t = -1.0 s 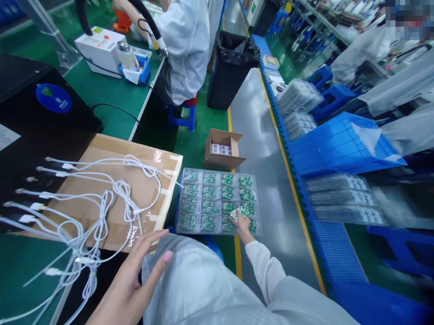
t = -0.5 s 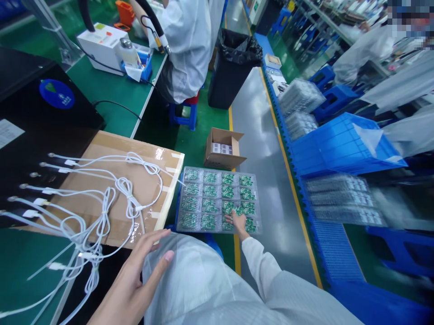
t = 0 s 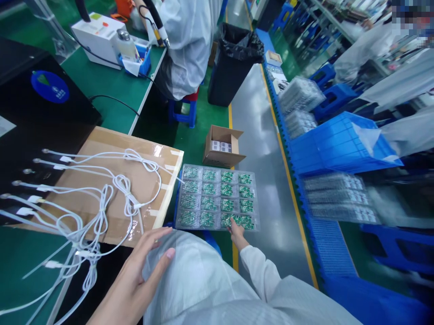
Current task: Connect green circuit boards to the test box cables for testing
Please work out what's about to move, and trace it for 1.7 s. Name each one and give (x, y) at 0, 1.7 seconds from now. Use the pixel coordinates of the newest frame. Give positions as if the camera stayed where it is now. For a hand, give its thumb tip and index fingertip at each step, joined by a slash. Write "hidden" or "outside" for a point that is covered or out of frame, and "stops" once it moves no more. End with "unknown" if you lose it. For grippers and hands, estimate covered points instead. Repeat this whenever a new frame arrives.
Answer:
right hand: (229, 214)/(234, 218) (217, 191)/(216, 193)

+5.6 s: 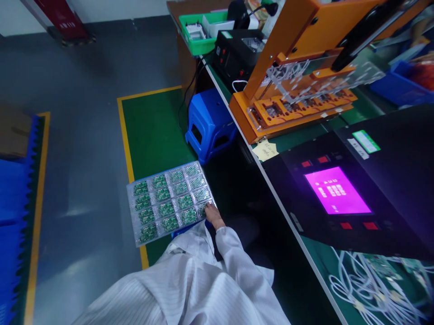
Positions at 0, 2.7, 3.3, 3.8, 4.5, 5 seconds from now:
stack of green circuit boards: (202, 211) (284, 302) outside outside outside hidden
right hand: (203, 214)/(203, 208) (290, 316)/(291, 291) outside outside outside outside

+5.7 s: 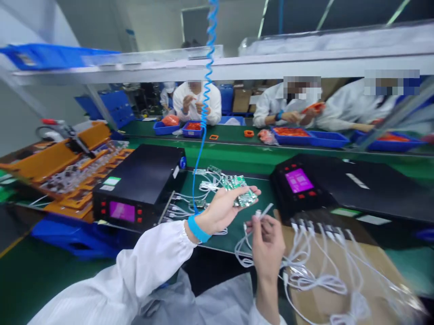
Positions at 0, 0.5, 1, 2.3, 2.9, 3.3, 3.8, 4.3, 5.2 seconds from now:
stack of green circuit boards: (239, 190) (258, 192) (253, 191) (247, 192) (244, 192) (246, 197) (250, 201) (252, 203) (253, 206)
green circuit board: hidden (276, 205) (270, 202) (273, 201) (265, 202) (265, 206) hidden hidden hidden
white USB test cable: (248, 232) (259, 230) (255, 227) (254, 230) (251, 230) (245, 236) (246, 240) (246, 240) (242, 239)
left hand: (254, 188)/(256, 191) (273, 193)/(270, 197) (269, 194)/(265, 195) (262, 191)/(252, 196) (259, 194)/(248, 195) (261, 201)/(254, 201) (267, 209)/(262, 205) (268, 211)/(265, 207) (264, 215)/(261, 212)
right hand: (256, 217)/(260, 217) (261, 221)/(259, 221) (257, 218)/(255, 218) (258, 219)/(255, 221) (255, 219)/(251, 220) (268, 213)/(268, 206) stops

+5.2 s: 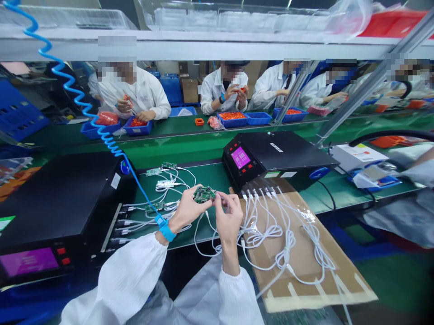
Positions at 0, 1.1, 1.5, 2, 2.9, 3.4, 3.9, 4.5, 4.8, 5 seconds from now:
stack of green circuit boards: (203, 194) (202, 189) (197, 181) (187, 184) (210, 197) (207, 187) stops
white USB test cable: (197, 231) (194, 234) (186, 238) (189, 223) (207, 222) stops
white USB test cable: hidden hidden hidden hidden (224, 207) (223, 211) (222, 211) (218, 211) stops
left hand: (213, 199)/(211, 197) (215, 192)/(212, 189) (210, 184)/(206, 181) (202, 185)/(194, 190) (211, 187)/(211, 188) (218, 187)/(209, 188) (216, 186)/(210, 187) (215, 185)/(210, 188) (217, 188)/(212, 188) (218, 190)/(212, 189)
right hand: (218, 195)/(215, 192) (206, 212)/(218, 200) (202, 202)/(212, 193) (202, 194)/(204, 195) (223, 213)/(221, 209) (222, 209)/(220, 203) (220, 210)/(218, 204) (218, 212)/(215, 206) (218, 211)/(213, 206) (216, 212)/(211, 208)

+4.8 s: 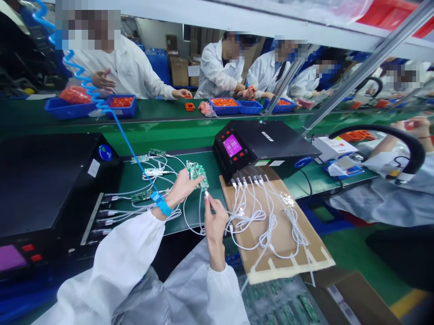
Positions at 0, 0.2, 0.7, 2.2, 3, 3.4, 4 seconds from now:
stack of green circuit boards: (197, 172) (197, 173) (197, 172) (206, 175) (210, 176) (211, 176) (214, 178)
thin white test cable: hidden hidden (216, 221) (219, 184) (223, 183) stops
left hand: (208, 176)/(203, 176) (210, 178)/(203, 176) (209, 176)/(203, 176) (216, 180)/(212, 177) (222, 181)/(219, 180) (223, 181)/(217, 181) (224, 183)/(222, 181)
right hand: (208, 199)/(204, 194) (207, 199)/(202, 195) (213, 215)/(206, 213) (219, 186)/(219, 181) (225, 183)/(224, 182) stops

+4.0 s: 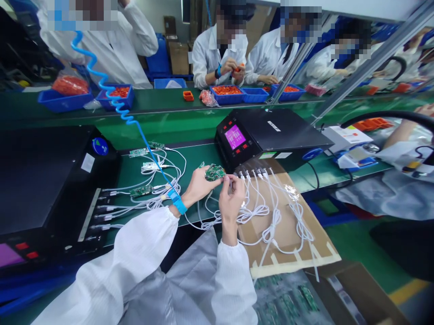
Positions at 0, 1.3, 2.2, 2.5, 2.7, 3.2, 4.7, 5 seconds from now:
stack of green circuit boards: (214, 172) (211, 171) (213, 171) (212, 171) (212, 171) (194, 167) (213, 190) (215, 189)
green circuit board: hidden hidden hidden hidden hidden (210, 177) (198, 170) (198, 170)
white USB test cable: (207, 202) (208, 202) (208, 204) (207, 205) (206, 205) (203, 201) (188, 186) (188, 186)
thin white test cable: (226, 179) (225, 175) (226, 176) (226, 176) (224, 176) (217, 174) hidden hidden
white USB test cable: hidden hidden hidden hidden hidden hidden (238, 199) (256, 190)
left hand: (225, 178)/(223, 175) (226, 179)/(221, 177) (228, 181)/(221, 180) (227, 181)/(217, 180) (225, 181)/(214, 180) (213, 169)/(204, 172) (226, 186)/(218, 185) (229, 188)/(226, 189)
right hand: (228, 178)/(225, 177) (227, 176)/(223, 175) (228, 177)/(224, 176) (228, 176)/(223, 175) (225, 175)/(222, 175) (218, 172)/(216, 172) (241, 197)/(237, 193) (258, 191)/(259, 187)

